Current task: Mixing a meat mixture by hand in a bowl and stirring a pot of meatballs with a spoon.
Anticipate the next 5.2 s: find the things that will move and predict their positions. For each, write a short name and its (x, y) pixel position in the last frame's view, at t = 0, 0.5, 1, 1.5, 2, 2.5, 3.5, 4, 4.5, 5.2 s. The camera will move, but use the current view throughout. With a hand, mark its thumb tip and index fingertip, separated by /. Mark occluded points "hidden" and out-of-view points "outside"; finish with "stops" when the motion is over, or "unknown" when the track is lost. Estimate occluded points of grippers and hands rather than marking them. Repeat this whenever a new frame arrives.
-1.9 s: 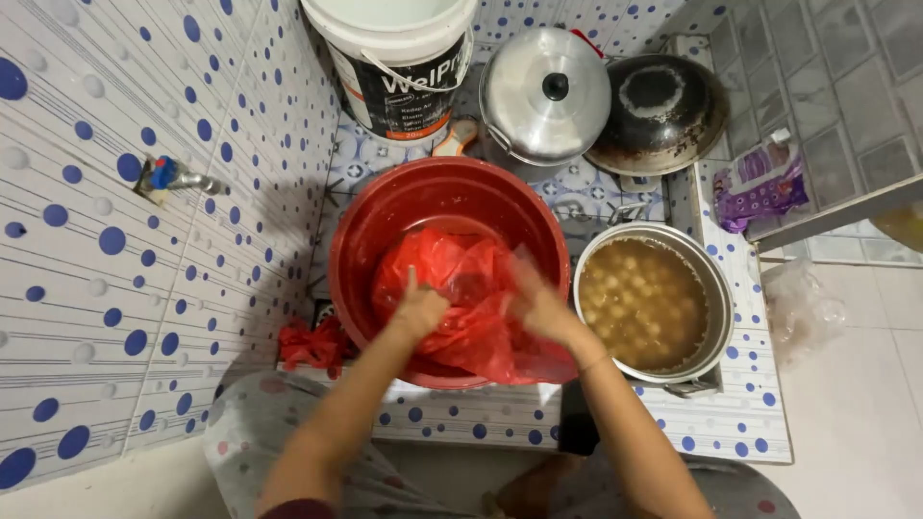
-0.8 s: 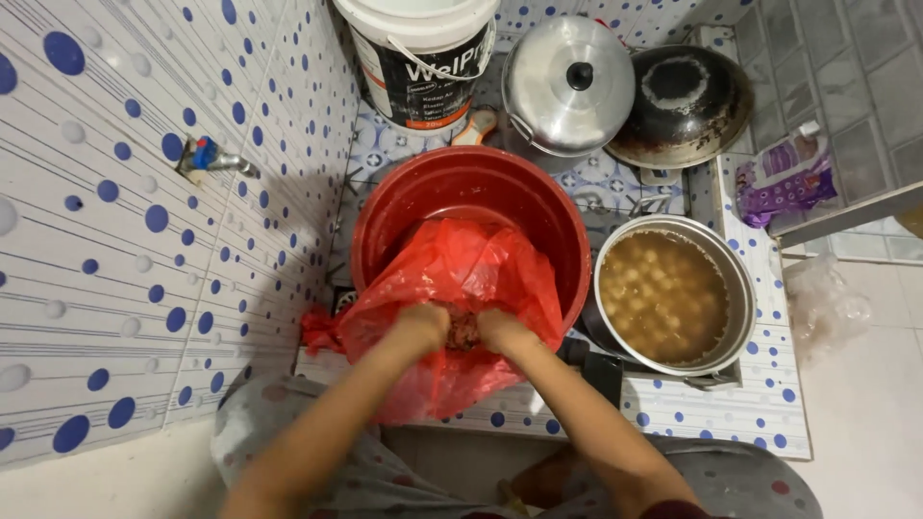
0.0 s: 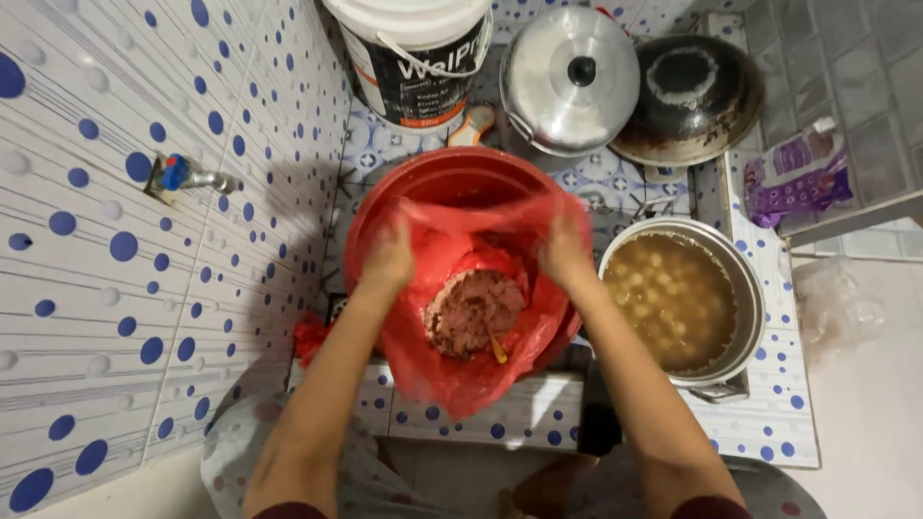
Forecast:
large red plastic bag: (473, 303) (469, 265) (465, 278) (466, 300) (465, 303) (464, 305) (460, 313) (453, 317) (466, 321) (462, 322)
gold metal spoon: (498, 347) hidden hidden hidden hidden hidden hidden hidden (503, 275) (501, 313)
left hand: (403, 253)/(396, 215) (473, 257)/(470, 263) (436, 227)/(438, 231) (449, 238)/(450, 234) (450, 300)/(447, 294) (448, 302)/(443, 306) (372, 293)/(369, 298) (440, 284)/(437, 286) (421, 229)/(432, 236) (456, 241)/(454, 248)
right hand: (548, 242)/(558, 200) (490, 335)/(493, 335) (514, 311)/(509, 319) (529, 320)/(523, 325) (526, 317)/(525, 322) (515, 296)/(511, 298) (517, 285)/(520, 287) (529, 293)/(528, 294) (542, 293)/(526, 292) (533, 322)/(540, 326)

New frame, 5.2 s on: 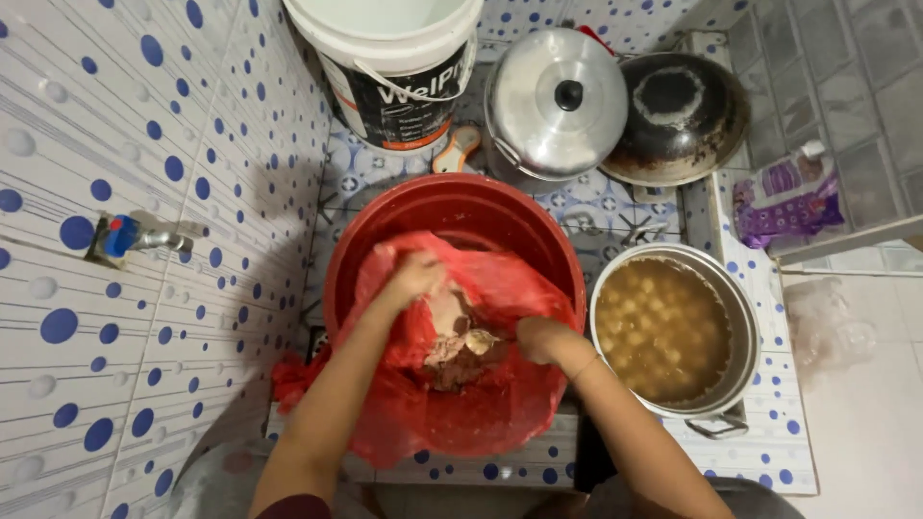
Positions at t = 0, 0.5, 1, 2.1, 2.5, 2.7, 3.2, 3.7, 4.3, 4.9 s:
large red plastic bag: (454, 346) (466, 332) (477, 336) (477, 336) (477, 336) (477, 336) (477, 336) (477, 336) (477, 336) (482, 343)
gold metal spoon: (495, 342) (664, 424) (631, 443) outside outside (844, 506) hidden hidden hidden hidden
black smartphone: (593, 451) (593, 451) (593, 451) (593, 451) (593, 451) (593, 451) (663, 458) (695, 472) (798, 464) (790, 465)
left hand: (445, 264)/(443, 271) (433, 283)/(430, 263) (454, 310)/(438, 279) (442, 345)/(429, 307) (417, 381)/(403, 336) (412, 396)/(400, 350) (404, 366)/(389, 328) (407, 351)/(394, 319) (336, 311)/(300, 300) (395, 276)/(399, 263)
right hand: (527, 348)/(534, 351) (655, 469)/(642, 461) (641, 481)/(636, 464) outside outside outside (649, 485)/(688, 470) (669, 497)/(714, 490) (758, 472)/(813, 486) outside

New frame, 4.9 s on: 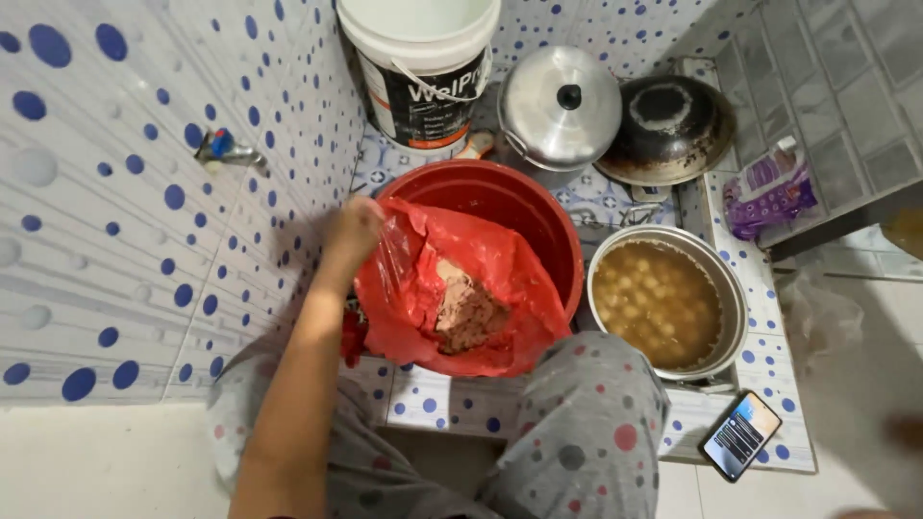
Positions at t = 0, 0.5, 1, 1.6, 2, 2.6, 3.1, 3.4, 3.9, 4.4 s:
gold metal spoon: hidden hidden (689, 261) (622, 263) (615, 260) (625, 262) (644, 266) (654, 290) (705, 367) (659, 394)
pink meat mixture: (467, 308) (462, 305) (451, 310) (448, 301) (458, 311) (457, 306) (448, 271) (427, 277) (420, 281) (430, 297)
left hand: (390, 229)/(394, 218) (431, 288)/(430, 291) (403, 299)/(394, 299) (419, 249)/(419, 262) (440, 289)/(453, 275) (434, 323)/(434, 317) (454, 233)/(457, 238) (394, 211)/(421, 218) (404, 238)/(411, 245) (398, 239)/(440, 243)
right hand: (868, 478)/(875, 492) (856, 415)/(828, 410) (684, 318)/(662, 316) (633, 313)/(617, 319) (631, 309)/(616, 323) (640, 308)/(623, 325) (659, 321)/(639, 347) (683, 352)/(671, 367) (736, 440)/(718, 439) (665, 467)/(645, 465)

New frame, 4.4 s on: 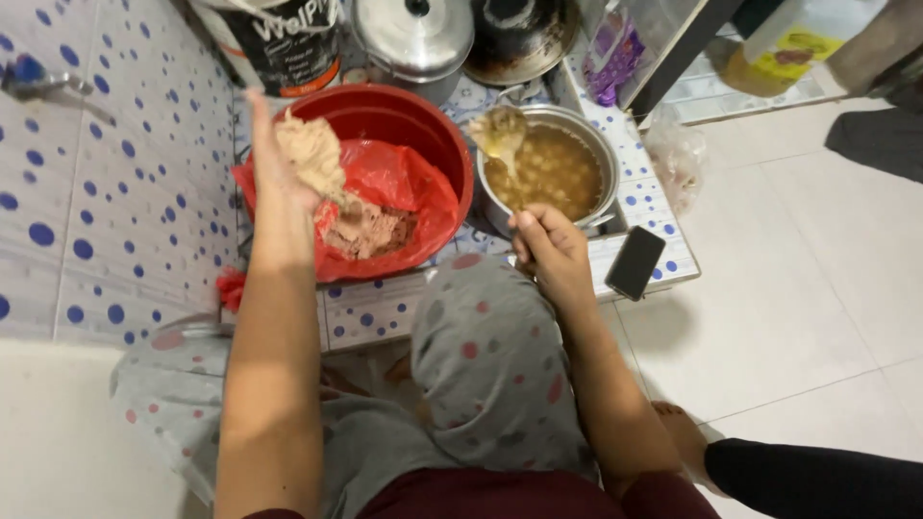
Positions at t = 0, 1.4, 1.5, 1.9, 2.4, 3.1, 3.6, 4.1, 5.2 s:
large red plastic bag: (363, 206) (363, 206) (363, 206) (363, 206) (363, 206) (366, 192) (361, 184) stops
gold metal spoon: (508, 156) (602, 155) (614, 143) (611, 144) (550, 133) (467, 144) (421, 150) (426, 155) (417, 139)
pink meat mixture: (310, 156) (319, 125) (320, 122) (334, 159) (352, 182) (350, 176) (352, 176) (351, 163) (359, 150)
right hand: (529, 215)/(517, 222) (616, 201)/(606, 210) (628, 195)/(621, 203) (624, 192)/(617, 196) (566, 174)/(558, 179) (426, 164)/(425, 175) (448, 155)/(446, 160) (456, 167)/(454, 169) (446, 156)/(444, 153)

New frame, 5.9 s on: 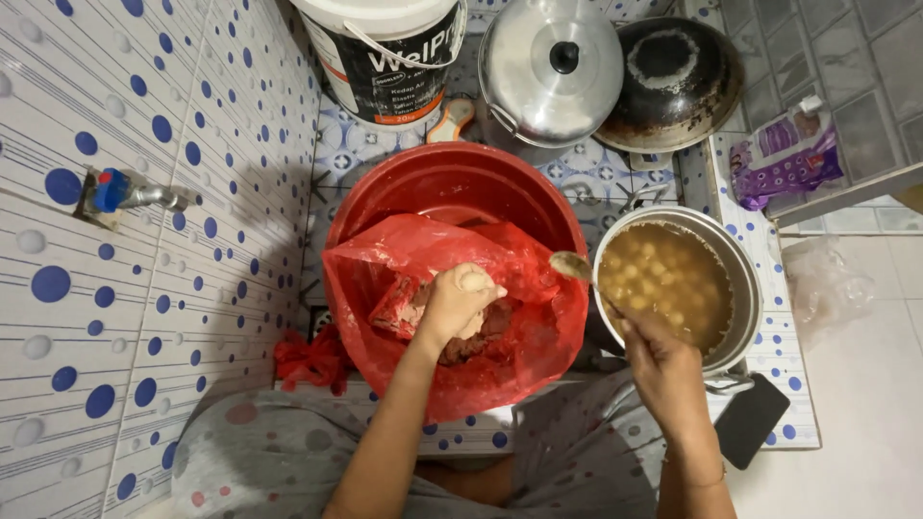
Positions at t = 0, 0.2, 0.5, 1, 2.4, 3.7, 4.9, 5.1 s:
gold metal spoon: (588, 283) (582, 296) (617, 310) (607, 311) (520, 287) (711, 285) (648, 284) (648, 282)
pink meat mixture: (470, 300) (468, 301) (478, 306) (476, 300) (474, 301) (469, 306) (448, 305) (449, 304)
left hand: (498, 294)/(488, 282) (496, 288)/(482, 292) (500, 282)/(492, 295) (515, 305)/(496, 296) (508, 301)/(499, 296) (468, 313)/(470, 319) (463, 326)/(467, 317) (461, 328)/(462, 334)
right hand: (627, 330)/(622, 310) (619, 342)/(609, 328) (652, 354)/(643, 347) (639, 358)/(625, 347) (569, 331)/(552, 314) (726, 311)/(724, 308) (658, 320)/(654, 310) (659, 319)/(654, 311)

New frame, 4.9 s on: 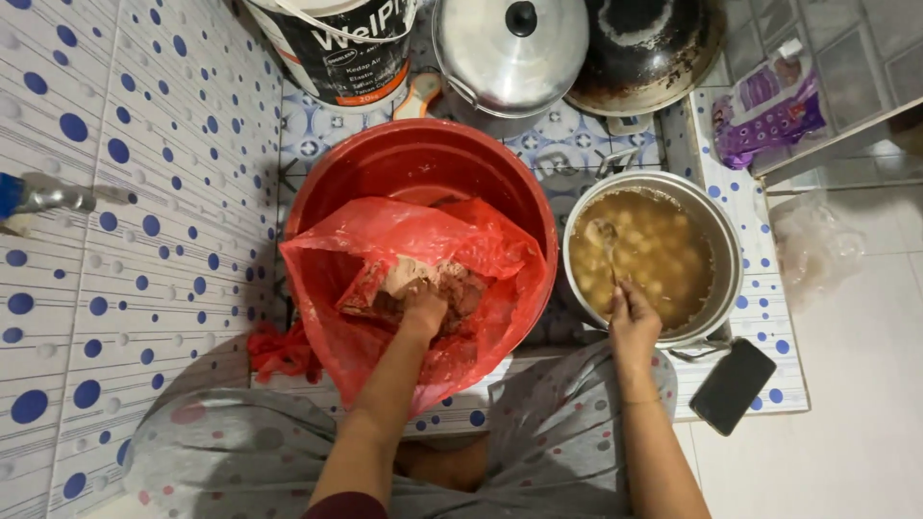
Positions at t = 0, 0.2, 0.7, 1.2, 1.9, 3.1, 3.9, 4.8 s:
gold metal spoon: (609, 252) (610, 250) (622, 253) (500, 277) (452, 190) (523, 296) stops
pink meat mixture: (418, 285) (418, 284) (418, 298) (407, 303) (405, 288) (421, 299) (422, 305) (419, 292)
left hand: (434, 306)/(439, 297) (430, 309)/(434, 314) (424, 276)/(429, 268) (392, 278)/(391, 263) (423, 286)/(414, 281) (457, 287)/(443, 273) (446, 297)/(431, 285) (448, 274)/(434, 285)
right hand: (619, 289)/(617, 279) (621, 288)/(617, 280) (631, 294)/(626, 281) (548, 308)/(531, 293) (486, 198)/(481, 202) (548, 332)/(541, 319) stops

